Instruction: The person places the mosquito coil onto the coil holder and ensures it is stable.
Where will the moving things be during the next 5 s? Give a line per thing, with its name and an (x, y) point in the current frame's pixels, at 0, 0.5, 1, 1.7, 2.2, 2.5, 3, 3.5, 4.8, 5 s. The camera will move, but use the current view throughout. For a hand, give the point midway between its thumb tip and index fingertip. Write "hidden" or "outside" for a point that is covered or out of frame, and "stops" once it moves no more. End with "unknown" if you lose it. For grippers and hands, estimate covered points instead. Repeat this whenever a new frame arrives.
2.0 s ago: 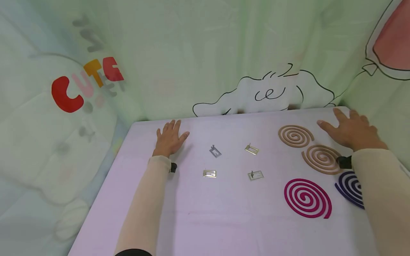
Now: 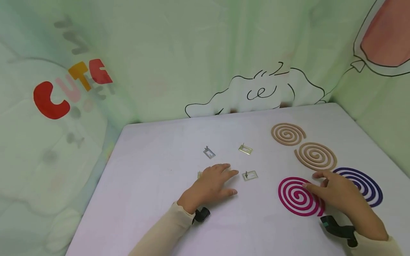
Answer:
magenta mosquito coil: (300, 196) (300, 197) (298, 196) (292, 190) (282, 183) (281, 184) (270, 178) (262, 174) (250, 171) (250, 171)
left hand: (246, 181) (253, 186) (255, 189) (254, 190) unknown
right hand: (317, 181) (313, 188) (309, 181) (300, 176) (289, 170) (286, 173) (277, 167) (269, 162) (260, 159) (260, 160)

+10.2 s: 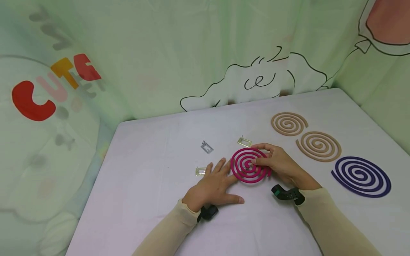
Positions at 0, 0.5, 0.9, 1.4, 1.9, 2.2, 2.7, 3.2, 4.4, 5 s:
right hand: (261, 154) (260, 154) (260, 154) (260, 155) (259, 155) (260, 155) (260, 155) (260, 155) (262, 167) (266, 168)

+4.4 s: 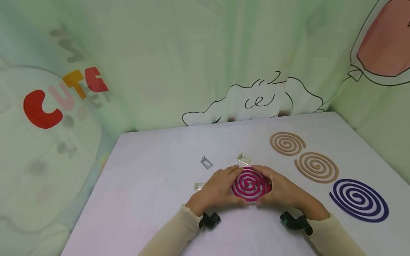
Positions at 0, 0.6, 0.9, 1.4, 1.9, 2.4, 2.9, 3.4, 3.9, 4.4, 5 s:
magenta mosquito coil: (250, 184) (253, 182) (256, 179) (260, 173) (263, 167) stops
shiny gold metal coil holder: (244, 159) (244, 159) (244, 159) (244, 159) (244, 159) (244, 159) (244, 159) (242, 158) (242, 159) (241, 161) (242, 173)
left hand: (255, 185) (258, 184) (261, 181) (264, 175) (265, 170) (265, 168) (251, 152) (251, 155) (252, 158) (251, 162) (248, 172)
right hand: (261, 183) (265, 184) (268, 181) (274, 174) (275, 169) (276, 168) (277, 168) (279, 168) (280, 169) (283, 173) (286, 178)

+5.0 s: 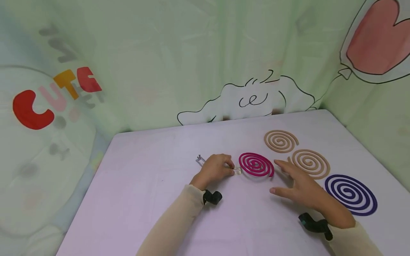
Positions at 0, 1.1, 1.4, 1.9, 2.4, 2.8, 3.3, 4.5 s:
dark purple mosquito coil: (350, 195) (350, 195) (350, 195) (350, 195) (348, 193) (347, 197) (345, 199) (309, 199)
shiny gold metal coil holder: (237, 171) (242, 189) (237, 193) (232, 198) stops
left hand: (243, 170) (248, 189) (243, 193) (238, 197) stops
right hand: (279, 175) (316, 181) (336, 178) (351, 178) (350, 186) (359, 183) (353, 180) (319, 184)

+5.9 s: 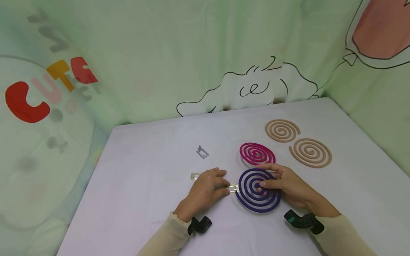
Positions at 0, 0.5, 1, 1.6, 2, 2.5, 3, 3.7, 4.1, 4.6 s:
dark purple mosquito coil: (258, 190) (251, 191) (245, 189) (242, 190) (241, 191) (242, 193) (242, 190) (239, 191) (238, 190) (236, 191)
left hand: (238, 188) (238, 188) (234, 194) (234, 195) (235, 198) (234, 198) (234, 199) (236, 203) stops
right hand: (266, 176) (258, 179) (253, 178) (249, 178) (248, 178) (248, 181) (248, 176) (245, 176) (243, 176) (241, 177)

